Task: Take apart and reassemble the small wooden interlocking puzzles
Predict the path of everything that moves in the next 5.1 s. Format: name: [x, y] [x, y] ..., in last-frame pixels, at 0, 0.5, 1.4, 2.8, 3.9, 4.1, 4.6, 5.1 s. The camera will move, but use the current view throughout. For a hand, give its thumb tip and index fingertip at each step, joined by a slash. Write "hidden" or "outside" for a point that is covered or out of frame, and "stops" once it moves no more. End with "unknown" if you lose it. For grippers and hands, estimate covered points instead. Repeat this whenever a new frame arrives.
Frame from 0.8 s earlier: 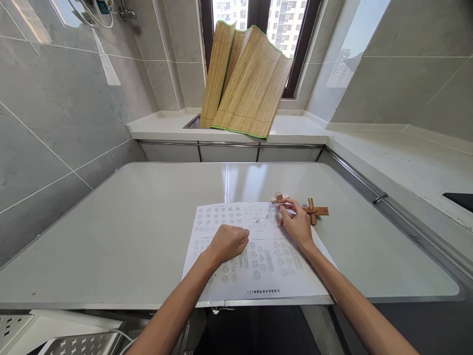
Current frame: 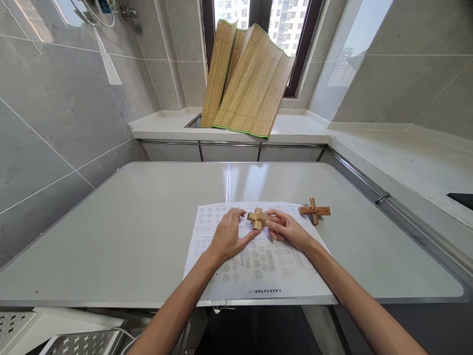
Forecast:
small light wooden interlocking puzzle: [257, 218] [254, 227] [252, 231] [250, 226] stops
left hand: [257, 230]/[248, 218] [261, 241]/[257, 219] [265, 247]/[252, 224] [263, 239]/[252, 218] [263, 240]/[256, 218] [262, 237]/[259, 218] [257, 231]/[256, 214] [256, 232]/[253, 228]
right hand: [266, 222]/[262, 219] [262, 229]/[259, 222] [260, 232]/[256, 235] [261, 228]/[257, 226] [261, 232]/[257, 223] [259, 236]/[257, 221] [259, 235]/[256, 218] [259, 230]/[259, 215]

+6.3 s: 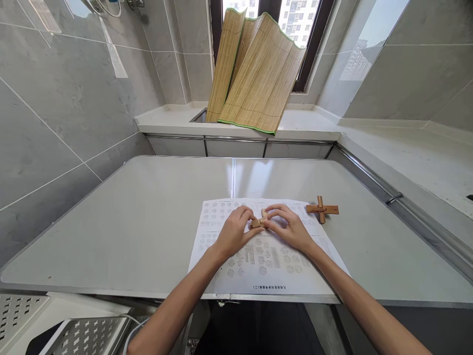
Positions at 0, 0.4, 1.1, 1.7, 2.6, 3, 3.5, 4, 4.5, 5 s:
small light wooden interlocking puzzle: [259, 222] [260, 224] [263, 223] [264, 220] [260, 220] [259, 222] [256, 225] [253, 226] [229, 211] [226, 203]
left hand: [264, 229]/[256, 225] [262, 230]/[259, 228] [263, 232]/[261, 233] [263, 229]/[259, 223] [253, 217]/[248, 216] [253, 218]/[249, 216] [264, 235]/[257, 212] [264, 236]/[258, 214] [237, 210]/[233, 200] [231, 206]/[228, 196]
right hand: [266, 221]/[267, 222] [266, 220]/[269, 222] [269, 216]/[272, 225] [279, 205]/[279, 205] [271, 213]/[268, 208] [268, 218]/[263, 211] [268, 220]/[258, 212] [266, 223]/[258, 213] [267, 220]/[262, 214] [276, 206]/[272, 211]

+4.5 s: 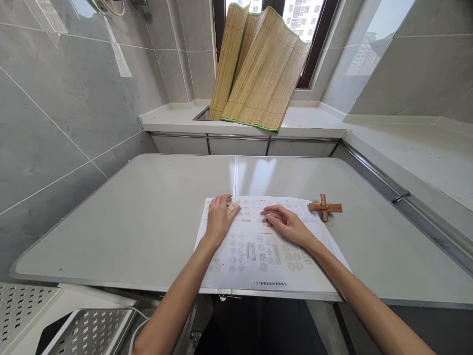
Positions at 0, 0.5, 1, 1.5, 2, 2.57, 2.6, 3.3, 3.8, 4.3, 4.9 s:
small light wooden interlocking puzzle: [231, 208] [226, 200] [218, 202] stops
brown wooden cross puzzle: [324, 207] [324, 207] [324, 207] [324, 203] [298, 202] [268, 221] [267, 221] [258, 219] [258, 221] [260, 222] [260, 217]
left hand: [238, 208]/[234, 198] [233, 203]/[230, 193] [245, 211]/[249, 206] [245, 212]/[250, 209] [247, 214]/[252, 212] [270, 241]/[262, 205] [271, 242]/[262, 204] [266, 234]/[260, 203] [266, 234]/[264, 208] [270, 236]/[260, 204] [260, 218]/[266, 209]
right hand: [268, 217]/[263, 211] [278, 203]/[273, 208] [318, 187]/[305, 199] [327, 192]/[319, 201] [281, 204]/[280, 212] [269, 223]/[265, 228] [269, 224]/[264, 227] [270, 213]/[271, 224] [269, 214]/[274, 223] [270, 213]/[262, 218] [264, 222]/[261, 210]

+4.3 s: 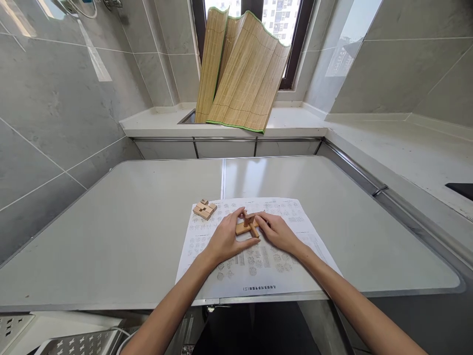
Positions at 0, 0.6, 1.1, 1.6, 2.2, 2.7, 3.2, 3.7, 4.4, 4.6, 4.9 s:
brown wooden cross puzzle: [249, 226] [249, 221] [248, 219] [246, 219] [246, 215] [240, 218] [244, 218] [245, 219] [250, 225] stops
left hand: [258, 241]/[247, 208] [247, 224]/[253, 213] [248, 224]/[252, 220] [247, 223]/[248, 223] [241, 219]/[240, 225] [238, 212]/[242, 215] [241, 215]/[241, 220] [243, 216]/[243, 218] [249, 221]/[240, 225] [248, 219]/[238, 224] [245, 218]/[236, 223]
right hand: [258, 217]/[250, 222] [251, 227]/[248, 215] [257, 228]/[252, 216] [259, 225]/[256, 217] [262, 216]/[262, 212] [256, 220]/[256, 220] [258, 219]/[258, 219] [251, 242]/[253, 204] [251, 242]/[252, 213] [252, 240]/[255, 211] [254, 239]/[255, 210]

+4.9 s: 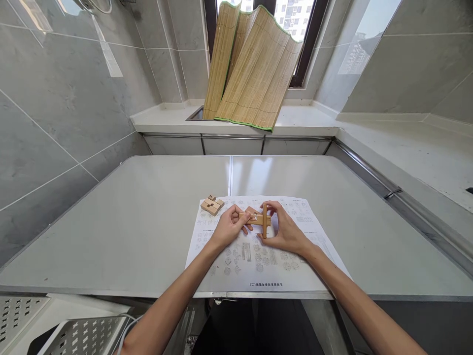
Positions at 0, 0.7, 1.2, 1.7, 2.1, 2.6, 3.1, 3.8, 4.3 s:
right hand: [261, 235]/[263, 207] [260, 235]/[264, 206] [263, 234]/[264, 206] [264, 234]/[264, 205] [265, 233]/[265, 205] [265, 233]/[266, 205] [264, 225]/[271, 200] [272, 219]/[261, 215] [272, 214]/[263, 213]

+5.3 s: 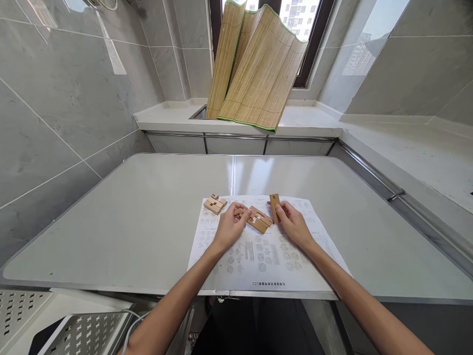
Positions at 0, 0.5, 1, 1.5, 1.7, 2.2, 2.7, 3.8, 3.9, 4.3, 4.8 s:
brown wooden cross puzzle: [263, 217] [260, 218] [261, 221] [262, 221] [261, 221] [261, 223] [261, 223] [261, 231] [260, 232] [233, 231] [209, 233]
left hand: [253, 211]/[248, 212] [249, 215]/[250, 214] [249, 217]/[249, 216] [250, 219]/[251, 217] [250, 219]/[251, 218] [251, 218]/[252, 217] [252, 220]/[253, 217] [270, 250]/[267, 220] [270, 250]/[266, 220] [243, 249]/[238, 222] [192, 207]/[191, 203]
right hand: [277, 205]/[273, 210] [270, 210]/[267, 215] [270, 212]/[268, 218] [272, 210]/[270, 208] [271, 212]/[268, 209] [268, 213]/[265, 213] [267, 215]/[265, 216] [267, 215]/[263, 216] [268, 214]/[264, 215] [269, 213]/[265, 215] [270, 213]/[267, 217]

